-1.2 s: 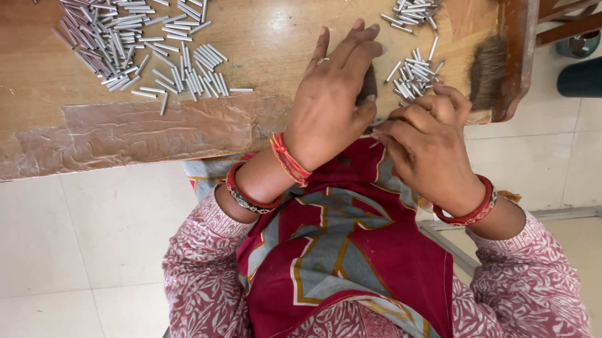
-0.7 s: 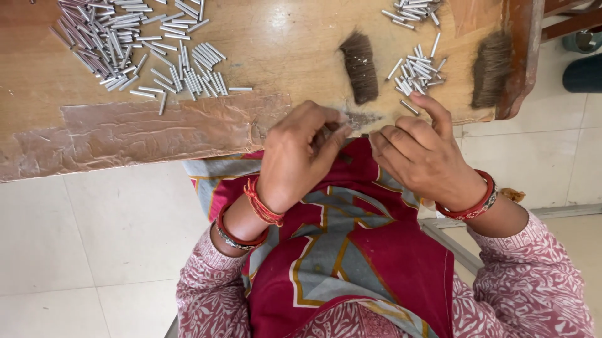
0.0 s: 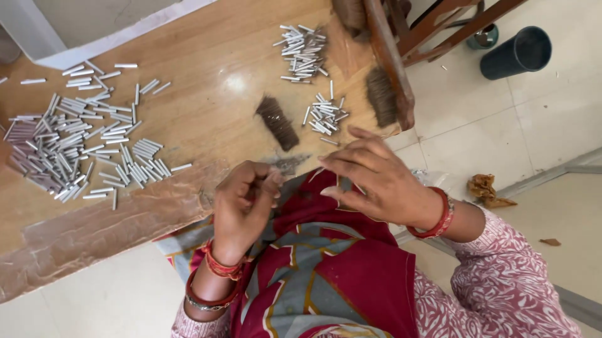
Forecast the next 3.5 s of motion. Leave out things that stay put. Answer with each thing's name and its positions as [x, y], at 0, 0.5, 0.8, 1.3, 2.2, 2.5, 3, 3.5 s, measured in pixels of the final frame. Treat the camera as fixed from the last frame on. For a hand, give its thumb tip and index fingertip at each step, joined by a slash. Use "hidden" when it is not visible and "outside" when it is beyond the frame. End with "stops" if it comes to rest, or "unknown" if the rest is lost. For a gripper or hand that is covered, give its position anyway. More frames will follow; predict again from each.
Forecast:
brown bristle bundle: [381, 96] [383, 105] [377, 109] [381, 114] [462, 41] [503, 42] [493, 63] [481, 73]
left hand: [273, 177]/[274, 178] [259, 169]/[261, 173] [255, 169]/[255, 172] [264, 168]/[262, 169] [246, 164]/[247, 166] [240, 159]/[239, 160] [230, 157]/[230, 157] [225, 163]/[226, 162]
right hand: [330, 195]/[322, 160] [389, 134]/[373, 71] [387, 132]/[373, 92] [390, 125]/[378, 105] [452, 59]/[466, 40] [495, 54]/[492, 44] [485, 76]/[496, 63] [475, 84]/[483, 70]

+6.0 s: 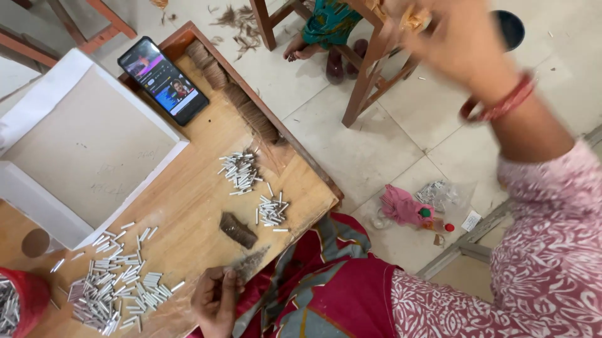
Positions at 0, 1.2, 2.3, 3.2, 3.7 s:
left hand: [231, 272]/[233, 272] [301, 249]/[303, 246] [251, 255]/[242, 243] [275, 246]/[277, 239] [279, 246]/[276, 242]

